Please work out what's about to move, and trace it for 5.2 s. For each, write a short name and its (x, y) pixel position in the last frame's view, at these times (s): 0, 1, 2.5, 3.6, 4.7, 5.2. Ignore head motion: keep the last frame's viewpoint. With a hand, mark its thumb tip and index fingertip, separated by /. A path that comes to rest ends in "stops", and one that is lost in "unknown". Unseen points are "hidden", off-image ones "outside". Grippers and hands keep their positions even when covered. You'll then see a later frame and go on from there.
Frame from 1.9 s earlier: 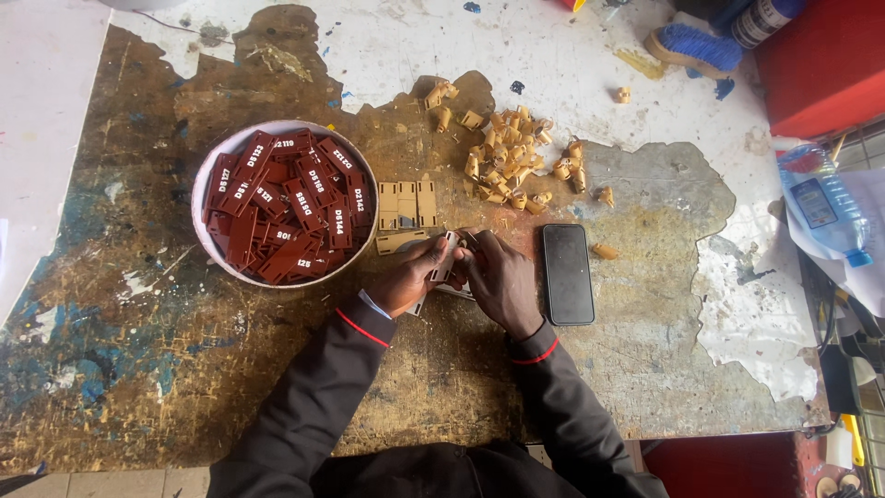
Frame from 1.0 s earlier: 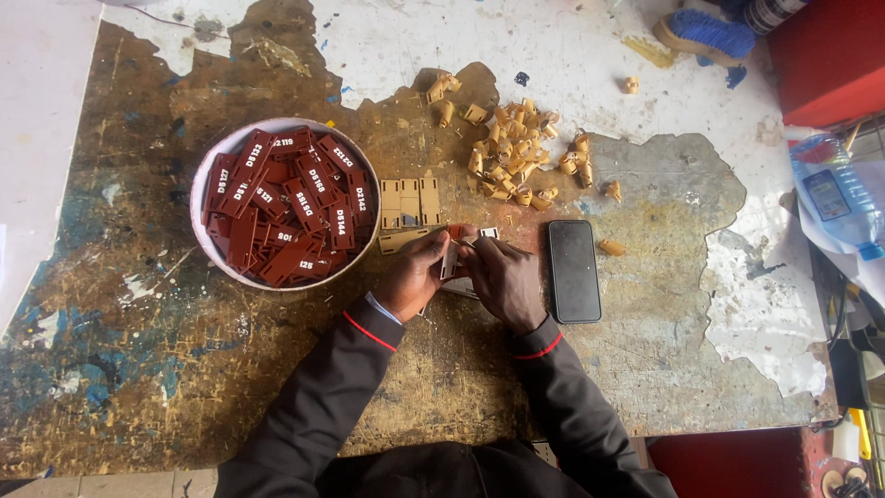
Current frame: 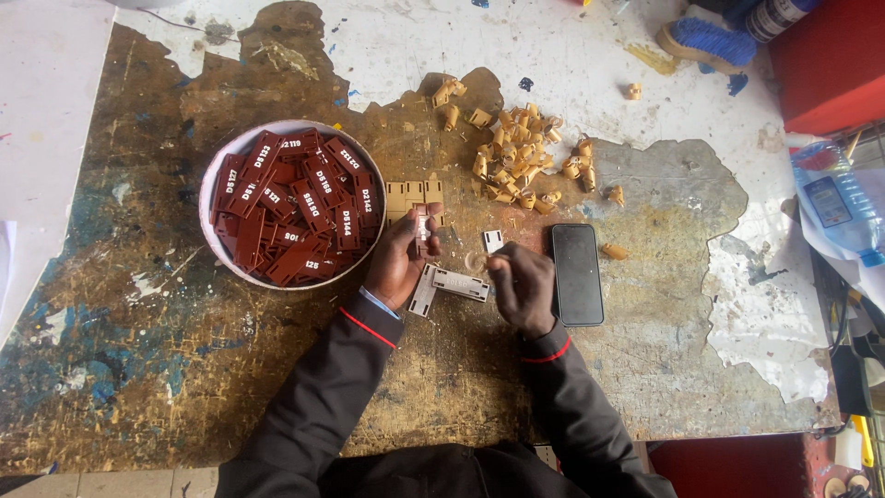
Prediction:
maroon number tag with white back (D5 181): (420, 230) (432, 238) (436, 236) (457, 242) (431, 223) (448, 229)
teal-handled utility knife: (495, 260) (565, 245) (490, 251) (488, 255) (495, 248) (480, 248)
left hand: (413, 209)/(438, 204) (431, 216)/(451, 211) (438, 229)/(452, 218) (455, 249)/(462, 229) (441, 234)/(444, 214) (443, 239)/(454, 234)
right hand: (499, 258)/(488, 270) (571, 208)/(582, 196) (470, 251)/(468, 254) (482, 241)/(477, 271) (497, 233)/(485, 222) (468, 246)/(463, 252)

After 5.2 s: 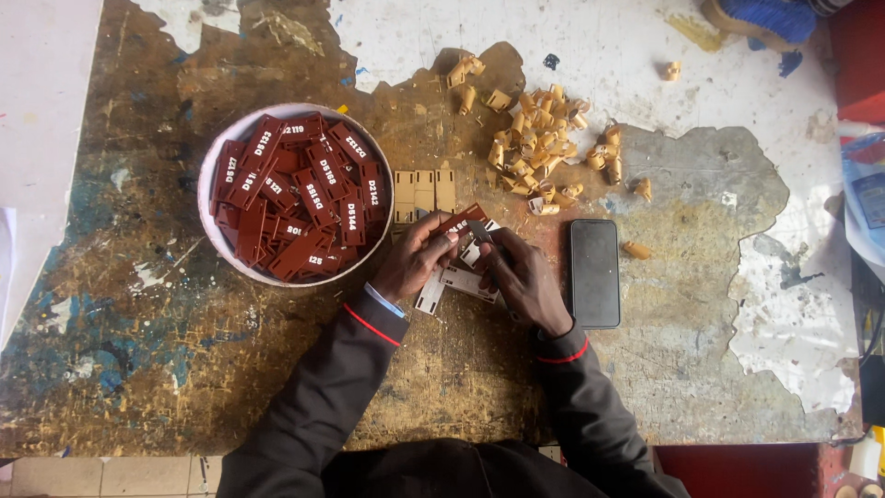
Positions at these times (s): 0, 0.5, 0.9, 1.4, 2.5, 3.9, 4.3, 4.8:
maroon number tag with white back (D5 181): (460, 224) (461, 233) (463, 236) (459, 242) (463, 241) (460, 247) (449, 221) (449, 224)
teal-handled utility knife: (494, 249) (496, 252) (499, 257) (500, 260) (505, 261) (501, 266) (499, 264) (506, 260)
left hand: (455, 235)/(467, 230) (471, 234)/(478, 232) (469, 241)/(471, 243) (472, 242)/(472, 247) (468, 248)/(469, 254) (470, 251)/(472, 250) (464, 249)/(461, 222) (459, 249)/(461, 227)
right hand: (481, 248)/(475, 252) (486, 255)/(478, 257) (482, 253)/(476, 257) (483, 260)/(475, 264) (487, 261)/(480, 264) (486, 268)/(479, 266) (485, 265)/(478, 266) (489, 258)/(482, 260)

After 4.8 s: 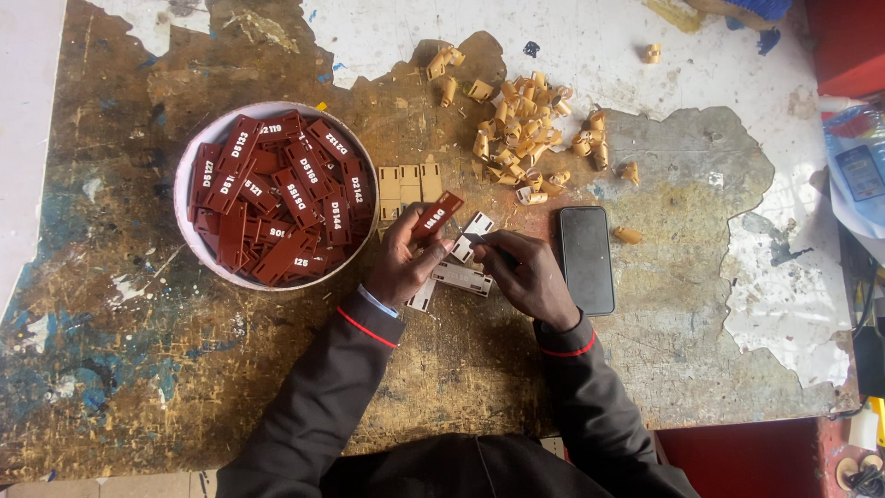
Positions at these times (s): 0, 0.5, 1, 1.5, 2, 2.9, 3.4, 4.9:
teal-handled utility knife: (495, 250) (492, 252) (499, 248) (478, 250) (479, 251) (479, 253) (478, 257) (485, 241)
left hand: (447, 242)/(448, 219) (450, 236)/(452, 226) (449, 231)/(458, 218) (443, 232)/(455, 223) (444, 234)/(455, 227) (446, 232)/(458, 229) (449, 234)/(461, 230) (435, 230)/(442, 201)
right hand: (478, 249)/(471, 252) (472, 252)/(468, 249) (485, 241)/(479, 220) (466, 256)/(460, 237) (468, 255)/(461, 239) (465, 258)/(457, 243) (460, 258)/(452, 248) (475, 248)/(475, 238)

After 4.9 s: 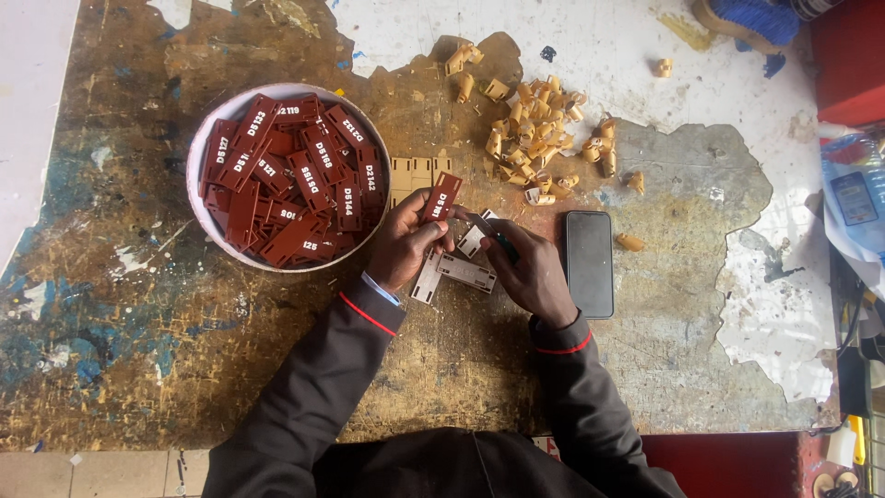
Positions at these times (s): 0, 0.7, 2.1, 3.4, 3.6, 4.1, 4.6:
maroon number tag with white back (D5 181): (440, 202) (435, 203) (470, 233) (482, 213) (475, 219) (480, 244) (463, 217)
teal-handled utility knife: (496, 238) (508, 234) (514, 255) (511, 262) (512, 258) (520, 251) (504, 240)
left hand: (447, 224)/(456, 196) (440, 211)/(448, 205) (464, 249)/(473, 223) (439, 209)/(454, 202) (466, 233)/(460, 181) (467, 251)/(470, 232) (458, 228)/(451, 176)
right hand: (486, 244)/(486, 235) (497, 237)/(494, 223) (491, 239)/(489, 242) (496, 235)/(495, 248) (489, 240)/(493, 253) (498, 231)/(497, 241) (493, 236)/(486, 256)

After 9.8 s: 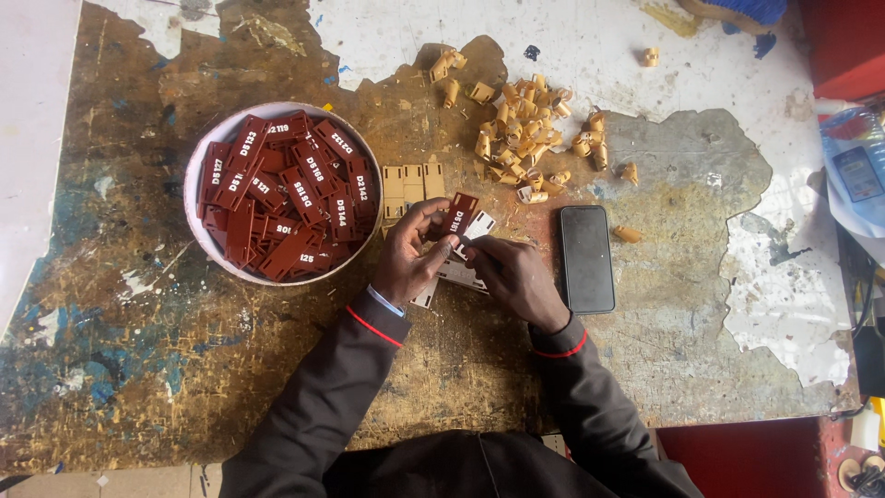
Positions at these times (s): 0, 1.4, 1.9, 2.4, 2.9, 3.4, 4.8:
maroon number tag with white back (D5 181): (458, 220) (451, 217) (441, 218) (432, 212) (433, 213) (450, 223) (460, 219)
teal-handled utility knife: (481, 252) (480, 249) (490, 246) (493, 243) (494, 242) (490, 247) (506, 249)
left hand: (443, 239)/(440, 202) (447, 232)/(440, 186) (443, 231)/(438, 191) (435, 227)/(432, 191) (441, 225)/(435, 196) (458, 232)/(449, 209) (461, 235)/(458, 220)
right hand: (472, 256)/(462, 254) (471, 253)/(463, 250) (474, 242)/(467, 258) (478, 241)/(474, 254) (476, 241)/(471, 254) (470, 253)/(469, 257) (484, 235)/(485, 245)

